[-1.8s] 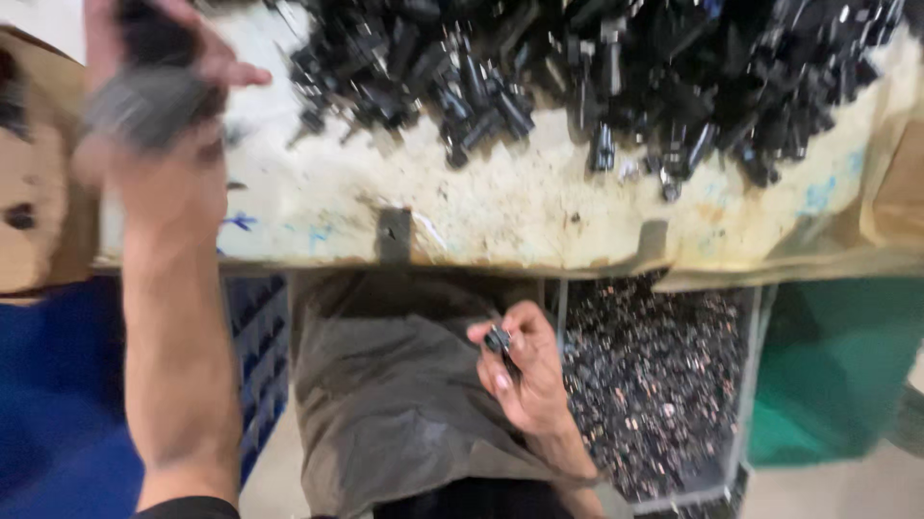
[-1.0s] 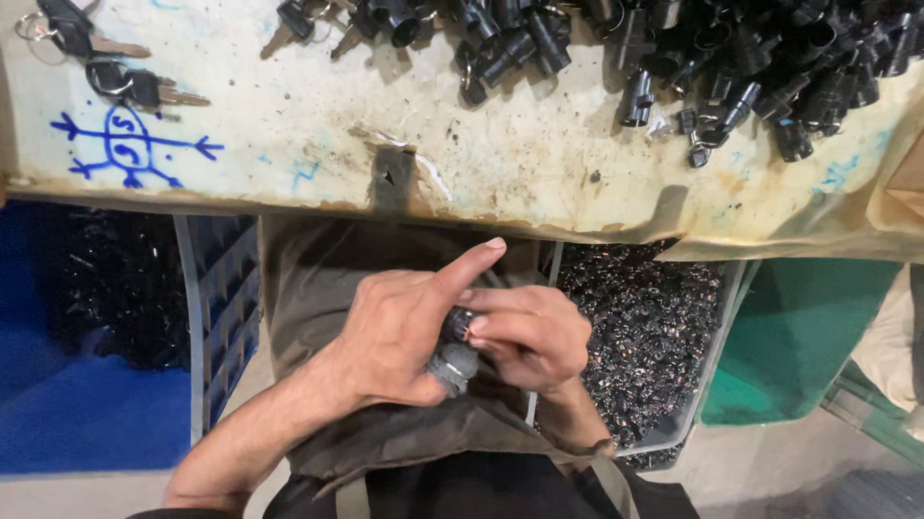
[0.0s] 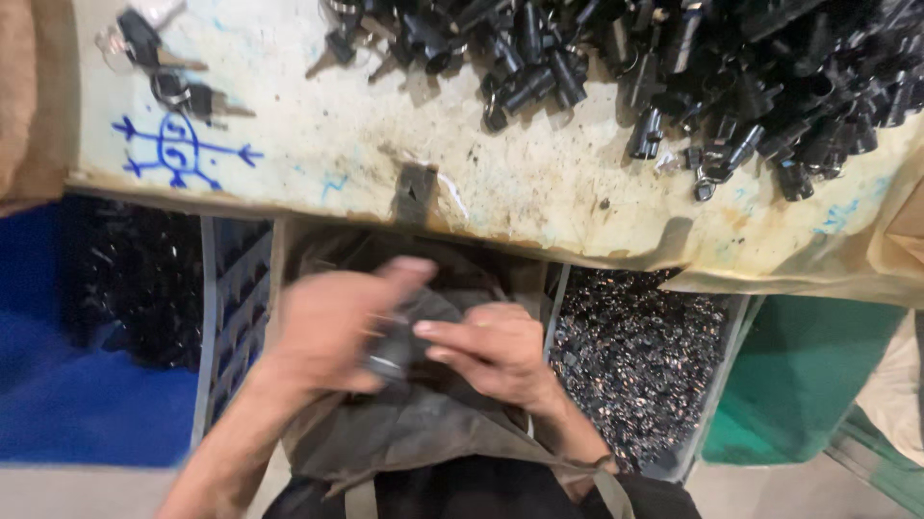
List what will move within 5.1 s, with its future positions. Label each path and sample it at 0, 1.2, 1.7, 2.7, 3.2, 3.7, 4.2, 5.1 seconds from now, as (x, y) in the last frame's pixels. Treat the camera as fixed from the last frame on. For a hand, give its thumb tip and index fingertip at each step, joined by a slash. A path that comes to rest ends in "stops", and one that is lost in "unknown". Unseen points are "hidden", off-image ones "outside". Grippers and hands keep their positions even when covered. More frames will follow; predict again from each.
black lock housing with keys: hidden (436, 283) (475, 337) (192, 270) hidden hidden hidden hidden
black lock housing with keys: hidden hidden hidden hidden (517, 40) (464, 335) (492, 355) (489, 355)
small round black switch cap: hidden (537, 294) (487, 336) hidden hidden hidden hidden hidden
small round black switch cap: hidden (533, 328) (528, 327) (519, 324) (570, 316) (511, 345) (508, 340) (497, 355)
left hand: (391, 316)/(415, 262) (478, 316)/(469, 287) (480, 369)/(514, 272) (207, 237)/(180, 223) (496, 68)/(538, 23) (485, 356)/(493, 297) (508, 377)/(529, 301) (481, 387)/(535, 283)
right hand: (440, 340)/(434, 323) (572, 297)/(536, 273) (480, 358)/(504, 335) (543, 309)/(506, 304) (582, 333)/(571, 304) (519, 367)/(527, 353) (525, 350)/(526, 338) (491, 363)/(506, 350)

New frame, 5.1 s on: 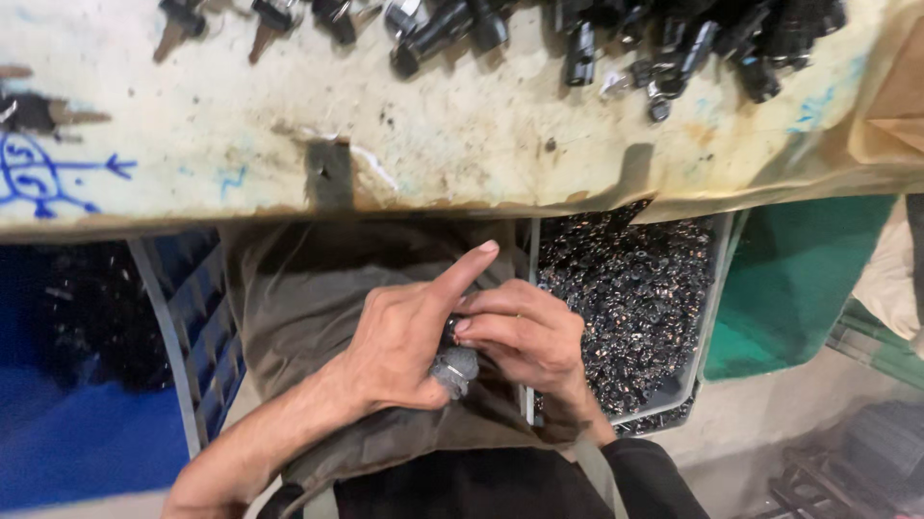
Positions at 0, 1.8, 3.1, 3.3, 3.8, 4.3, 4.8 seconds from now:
black lock housing with keys: hidden hidden hidden (320, 134) (403, 302) (251, 305) (93, 308)
small round black switch cap: hidden hidden (576, 303) (488, 280) (474, 321) hidden hidden
right hand: (453, 337)/(463, 322) (552, 213)/(590, 196) (604, 294)/(587, 277) (516, 279)/(492, 260) (486, 331)/(486, 302) (429, 343)/(429, 329) (478, 274)/(432, 256)

